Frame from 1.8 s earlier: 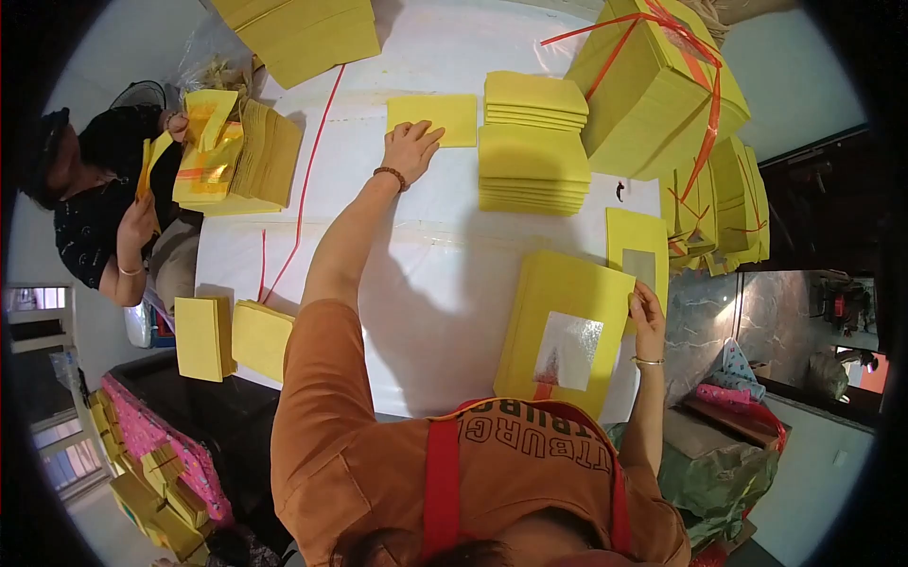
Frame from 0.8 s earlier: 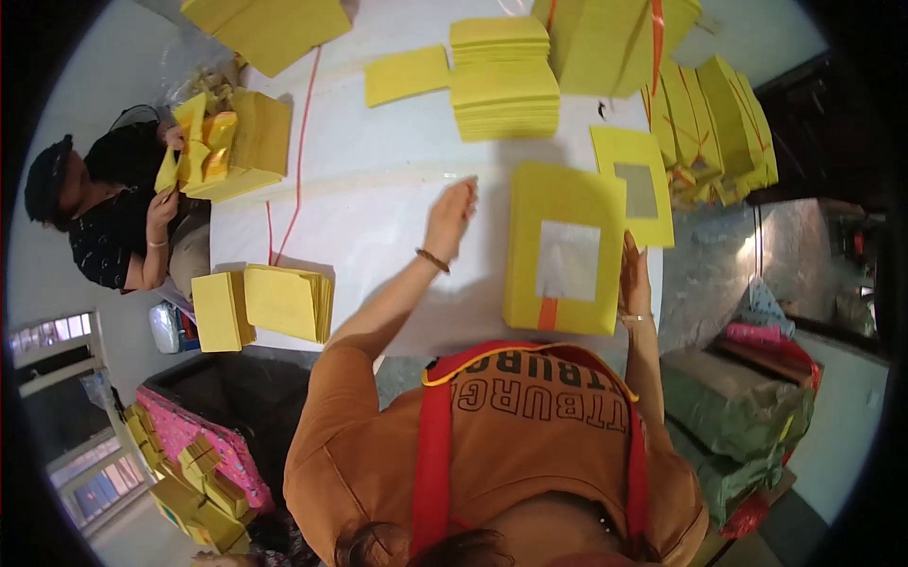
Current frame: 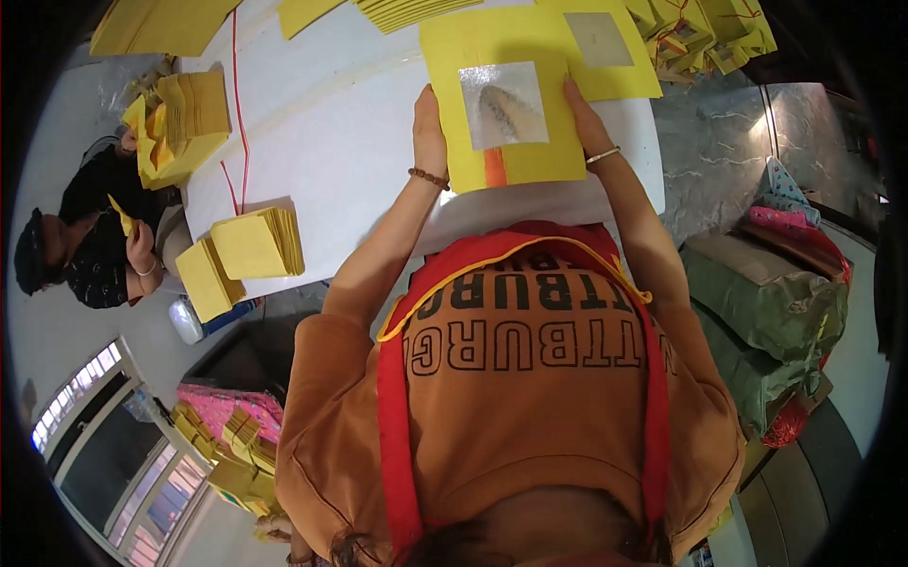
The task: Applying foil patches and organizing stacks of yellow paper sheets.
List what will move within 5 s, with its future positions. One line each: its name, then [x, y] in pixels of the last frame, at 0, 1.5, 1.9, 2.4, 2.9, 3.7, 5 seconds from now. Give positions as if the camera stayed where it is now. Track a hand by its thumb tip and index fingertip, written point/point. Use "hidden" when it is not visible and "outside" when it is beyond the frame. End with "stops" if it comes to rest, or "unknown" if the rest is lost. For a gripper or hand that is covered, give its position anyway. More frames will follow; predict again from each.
left hand: [428, 95]/[451, 88] [464, 153]/[467, 157] [464, 143]/[466, 145] [445, 152]/[473, 132] [453, 141]/[451, 135] [442, 109]/[441, 109] [514, 153]/[519, 115]
right hand: [567, 79]/[547, 77] [567, 102]/[530, 118] [555, 135]/[530, 120] [563, 142]/[541, 127] [551, 134]/[547, 107] [541, 101]/[565, 70] [523, 129]/[518, 70]

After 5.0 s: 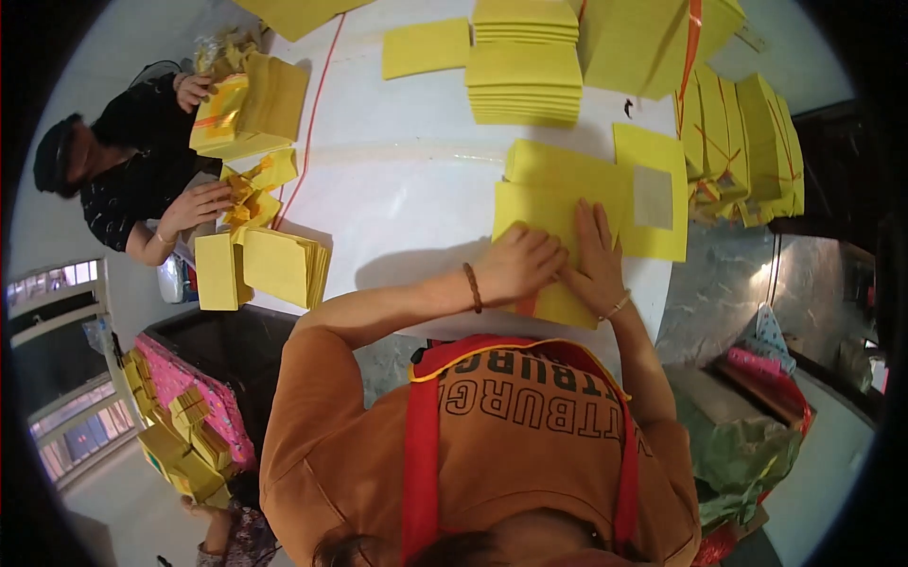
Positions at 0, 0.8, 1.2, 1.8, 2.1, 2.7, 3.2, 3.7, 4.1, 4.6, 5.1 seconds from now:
bunch of yellow foil-patched sheets: [553, 227] [414, 37] [430, 48] [433, 48] [435, 46] [437, 47] [414, 51] stops
left hand: [547, 280]/[565, 251] [410, 53]/[418, 28] [430, 66]/[442, 44] [439, 74]/[451, 56] [438, 66]/[452, 55] [438, 77]/[452, 56] [517, 289]/[543, 262] [511, 300]/[511, 288] [507, 280]/[507, 275] [501, 243]/[502, 246] [505, 253]/[514, 243]
right hand: [562, 262]/[578, 208] [627, 229]/[627, 208] [623, 228]/[624, 208] [620, 235]/[623, 214] [616, 241]/[618, 221] [603, 259]/[608, 223] [566, 277]/[562, 252] [563, 268]/[558, 252] [570, 263]/[563, 252] [584, 261]/[573, 238] [588, 278]/[586, 254]

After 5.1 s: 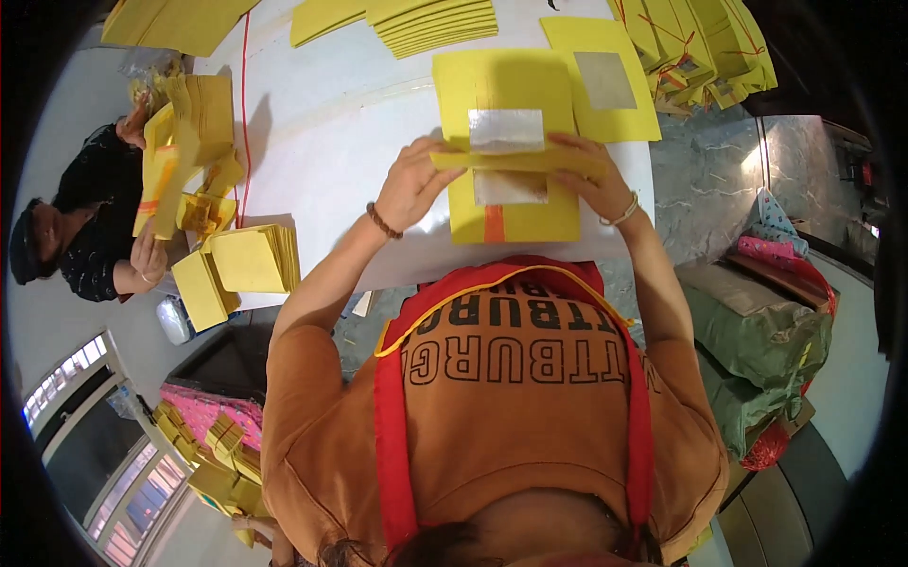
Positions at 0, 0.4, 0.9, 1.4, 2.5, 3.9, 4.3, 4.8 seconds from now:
bunch of yellow foil-patched sheets: [508, 133] [511, 116] [507, 104] [507, 102] [511, 90] [316, 2] [332, 4] [331, 7]
left hand: [458, 171]/[465, 159] [457, 134]/[458, 135] [457, 118]/[458, 128] [455, 115]/[445, 131] [511, 140]/[513, 96] [314, 21]/outside [336, 29]/[344, 1] [351, 30]/[362, 7]
right hand: [558, 176]/[548, 152] [554, 148]/[560, 136] [559, 122]/[580, 107] [558, 115]/[573, 107] [518, 144]/[520, 98] [555, 146]/[545, 110] [554, 154]/[544, 123] [544, 156]/[540, 124]

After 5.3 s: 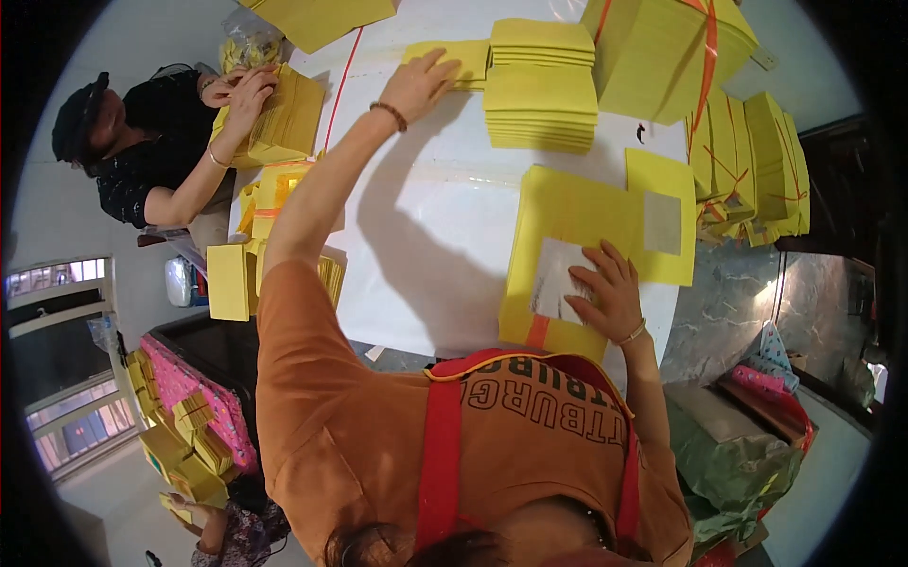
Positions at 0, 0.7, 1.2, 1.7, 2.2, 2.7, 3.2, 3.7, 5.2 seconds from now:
stack of yellow sheets with foil patches: [570, 264] [570, 264] [567, 255] [566, 252] [552, 300] stops
bunch of yellow foil-patched sheets: [573, 264] [573, 264] [569, 255] [569, 254] [566, 254] [569, 253] [569, 248] [570, 252] [578, 216]
left hand: [456, 87]/[467, 70] [510, 331]/[543, 312] [524, 328]/[552, 297] [527, 332]/[552, 294] [524, 325]/[538, 307] [526, 304]/[526, 300] [523, 289]/[520, 288] [519, 302]/[536, 274] [533, 202]/[526, 220]
right hand: [574, 299]/[579, 273] [577, 284]/[577, 262] [614, 281]/[621, 243] [611, 283]/[618, 243] [575, 311]/[571, 290] [596, 297]/[576, 294] [629, 300]/[587, 288] [592, 298]/[586, 277] [611, 235]/[630, 229]

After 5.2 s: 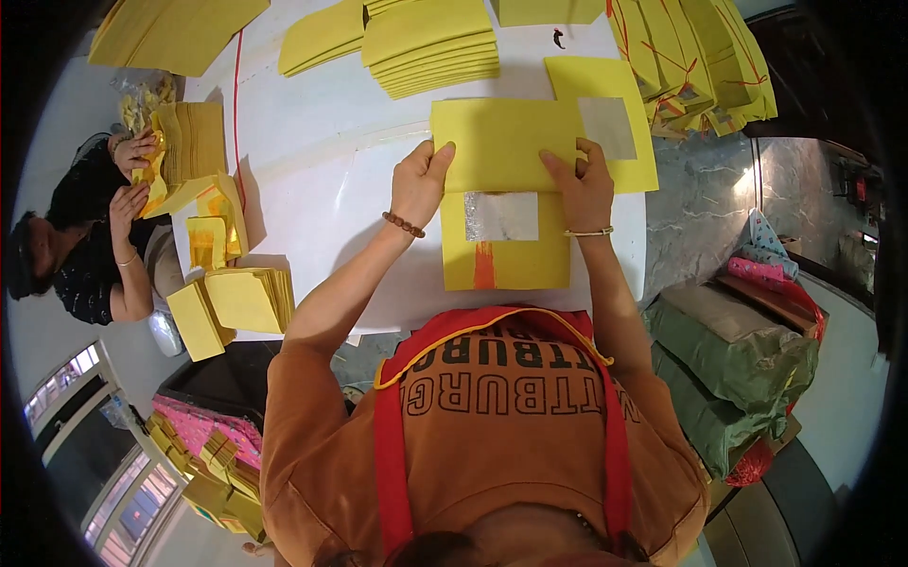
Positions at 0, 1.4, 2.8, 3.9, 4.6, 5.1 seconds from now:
bunch of yellow foil-patched sheets: [505, 146] [509, 137] [434, 75] [320, 33] [316, 29] [311, 61]
left hand: [448, 147]/[449, 168] [517, 187]/[535, 152] [419, 102]/[438, 63] [359, 58]/[360, 30] [339, 41]/[339, 12] [475, 283]/[489, 247]
right hand: [547, 157]/[568, 145] [518, 182]/[528, 137] [625, 134]/[612, 98] [555, 187]/[540, 153] [526, 226]/[521, 194] [519, 213]/[511, 190]

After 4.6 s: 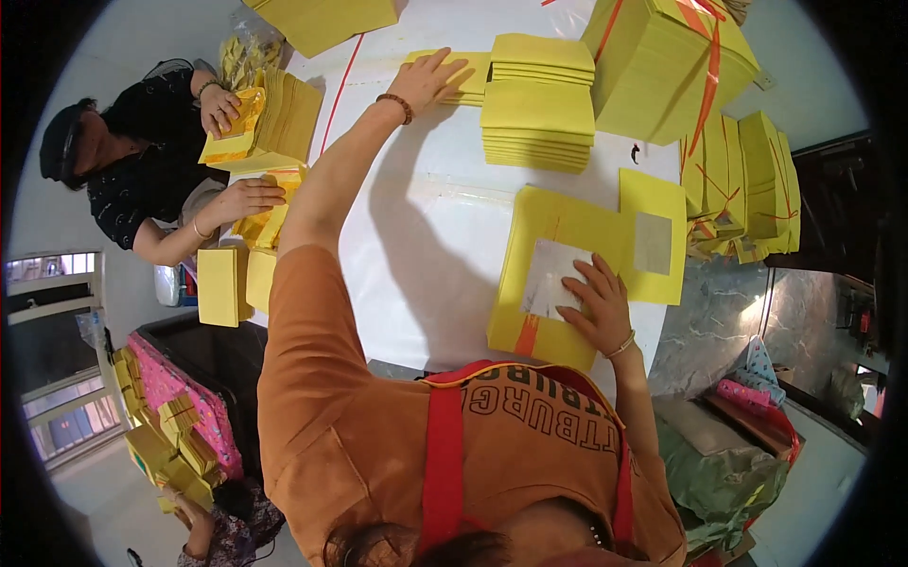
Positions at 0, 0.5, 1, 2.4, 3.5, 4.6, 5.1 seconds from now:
bunch of yellow foil-patched sheets: [562, 276] [562, 276] [556, 278] [563, 264] [570, 236] stops
left hand: [455, 90]/[465, 64] [508, 347]/[532, 320] [510, 329]/[506, 324] [512, 288]/[522, 266] [520, 229]/[507, 241] [563, 278]/[577, 253] [549, 286]/[575, 255]
right hand: [565, 310]/[569, 282] [562, 298]/[562, 276] [562, 301]/[561, 281] [582, 295]/[579, 274] [598, 269]/[607, 249] [569, 287]/[581, 252] [574, 282]/[586, 245]

